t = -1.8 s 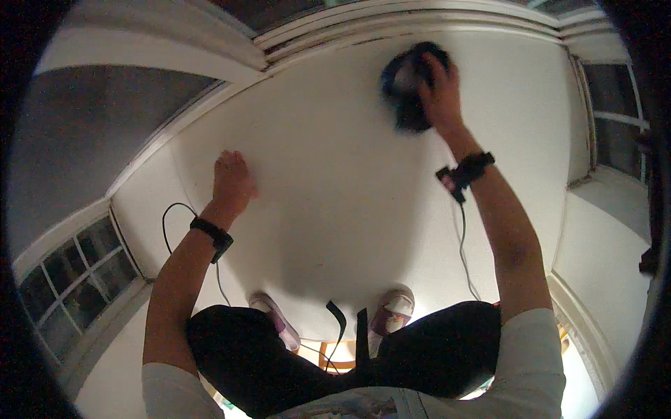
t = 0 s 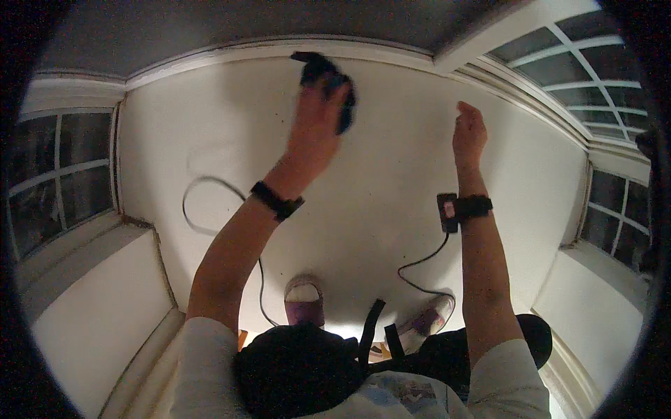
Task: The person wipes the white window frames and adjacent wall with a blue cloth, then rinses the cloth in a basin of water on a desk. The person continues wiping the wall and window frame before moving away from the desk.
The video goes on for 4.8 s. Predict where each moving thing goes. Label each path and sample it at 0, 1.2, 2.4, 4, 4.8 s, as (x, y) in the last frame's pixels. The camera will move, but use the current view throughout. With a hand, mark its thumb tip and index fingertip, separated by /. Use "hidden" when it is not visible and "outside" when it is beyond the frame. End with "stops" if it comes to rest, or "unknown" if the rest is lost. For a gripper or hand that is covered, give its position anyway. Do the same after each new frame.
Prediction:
blue cleaning cloth: (328, 86) (159, 116) (136, 178) (202, 221) (182, 168)
left hand: (346, 117)/(345, 85) (182, 122)/(173, 106) (146, 181)/(142, 184) (195, 220)/(187, 209) (165, 162)/(161, 152)
right hand: (459, 114)/(459, 107) (282, 89)/(276, 74) (299, 94)/(290, 79) (292, 92)/(282, 74) (299, 96)/(290, 78)

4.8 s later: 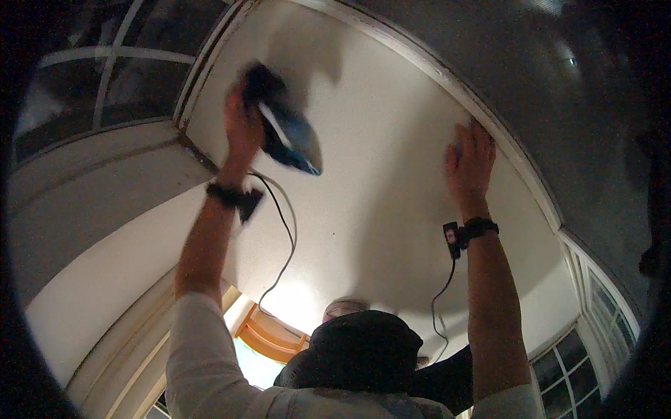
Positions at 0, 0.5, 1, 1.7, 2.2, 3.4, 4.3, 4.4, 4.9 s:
blue cleaning cloth: (279, 120) (368, 91) (243, 171) (339, 88) (407, 265) (402, 259) (399, 266) (398, 266) (394, 267)
left hand: (261, 100)/(262, 85) (382, 127)/(397, 108) (258, 175)/(245, 155) (355, 117)/(364, 96) (399, 279)/(415, 262) (57, 333)/(49, 332) (285, 301)/(267, 270) (277, 298)/(266, 270) (278, 296)/(266, 270)
right hand: (455, 148)/(462, 127) (453, 146)/(460, 127) (511, 225)/(517, 215) (503, 269)/(518, 259) (438, 272)/(448, 254) (421, 258)/(413, 221) (420, 261)/(414, 229) (420, 261)/(415, 229) (414, 257)/(411, 231)

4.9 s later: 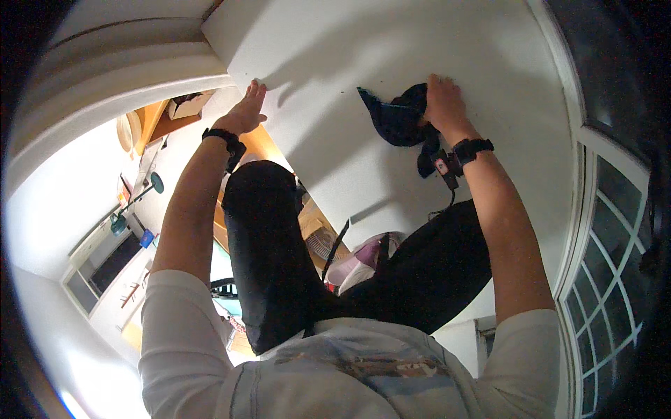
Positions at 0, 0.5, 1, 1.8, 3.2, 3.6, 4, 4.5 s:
blue cleaning cloth: (402, 118) (398, 117) (403, 115) (384, 144) (385, 137) (380, 169) (375, 173) (381, 162)
left hand: (261, 119)/(262, 85) (260, 119)/(261, 85) (267, 117)/(263, 81) (281, 111)/(276, 80) (280, 79)/(285, 40) (278, 81)/(283, 43) (270, 84)/(275, 48) (274, 78)/(280, 39)
right hand: (425, 116)/(431, 85) (423, 117)/(430, 87) (429, 115)/(435, 85) (360, 158)/(404, 142) (370, 146)/(406, 131) (364, 179)/(390, 171) (353, 180)/(389, 180) (355, 174)/(385, 168)

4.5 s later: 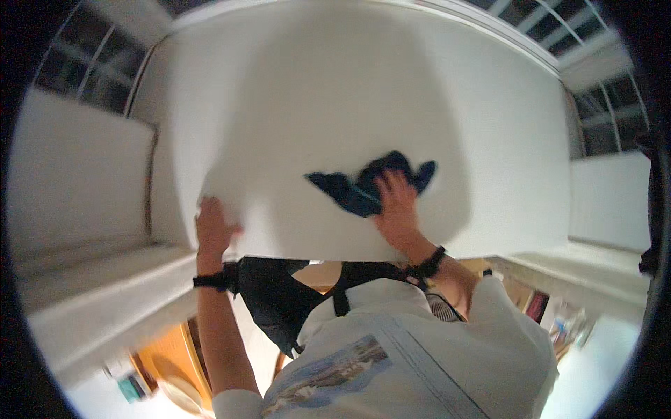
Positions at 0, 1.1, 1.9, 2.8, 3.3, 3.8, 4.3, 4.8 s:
blue cleaning cloth: (372, 183) (488, 204) (553, 158) (535, 185) (559, 202) (488, 170) (504, 189) (522, 195)
left hand: (240, 230)/(214, 198) (219, 229)/(199, 198) (247, 226)/(236, 215) (232, 256)/(238, 236) (233, 263)/(237, 240) (240, 251)/(234, 227) (238, 250)/(226, 231) (232, 256)/(215, 244)
right hand: (372, 217)/(379, 180) (474, 219)/(488, 204) (543, 158)/(553, 151) (526, 197)/(544, 187) (561, 203)/(570, 202) (493, 172)/(496, 152) (494, 210)/(505, 193) (512, 214)/(522, 206)

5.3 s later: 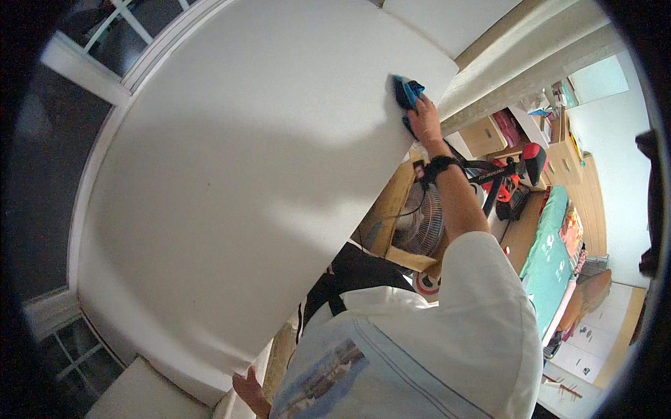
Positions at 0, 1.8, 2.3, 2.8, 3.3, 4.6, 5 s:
blue cleaning cloth: (408, 96) (239, 177) (405, 63) (342, 121) (252, 192) (224, 313) (220, 122)
left hand: (252, 368)/(243, 374) (251, 371)/(236, 376) (256, 373)/(238, 374) (254, 365)/(234, 374) (253, 362)/(232, 368) (294, 380)/(283, 382) (315, 384)/(305, 387)
right hand: (409, 110)/(407, 95) (239, 153)/(230, 155) (392, 74)/(406, 59) (365, 110)/(368, 83) (269, 185)/(260, 169) (243, 304)/(234, 309) (223, 123)/(217, 108)

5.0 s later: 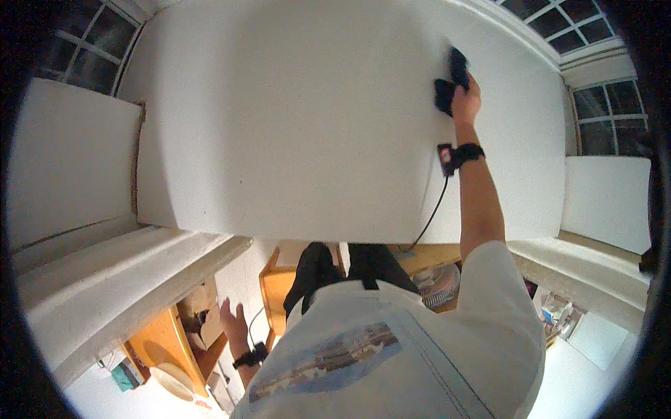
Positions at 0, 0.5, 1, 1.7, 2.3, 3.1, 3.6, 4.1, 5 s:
blue cleaning cloth: (452, 82) (262, 113) (405, 167) (224, 258) (454, 62) (171, 165) (251, 148) (205, 181) (244, 306)
left hand: (239, 307)/(226, 300) (253, 309)/(241, 302) (254, 294)/(243, 284) (247, 286)/(240, 281) (235, 264)/(237, 269) (240, 248)/(245, 258) (208, 296)/(210, 295) (229, 307)/(225, 302) (248, 332)/(244, 320)
right hand: (454, 86)/(461, 74) (280, 128)/(273, 123) (412, 181)/(395, 164) (220, 239)/(207, 241) (442, 55)/(463, 48) (191, 177)/(184, 172) (238, 109)/(234, 104) (172, 221)/(162, 220) (255, 305)/(244, 286)

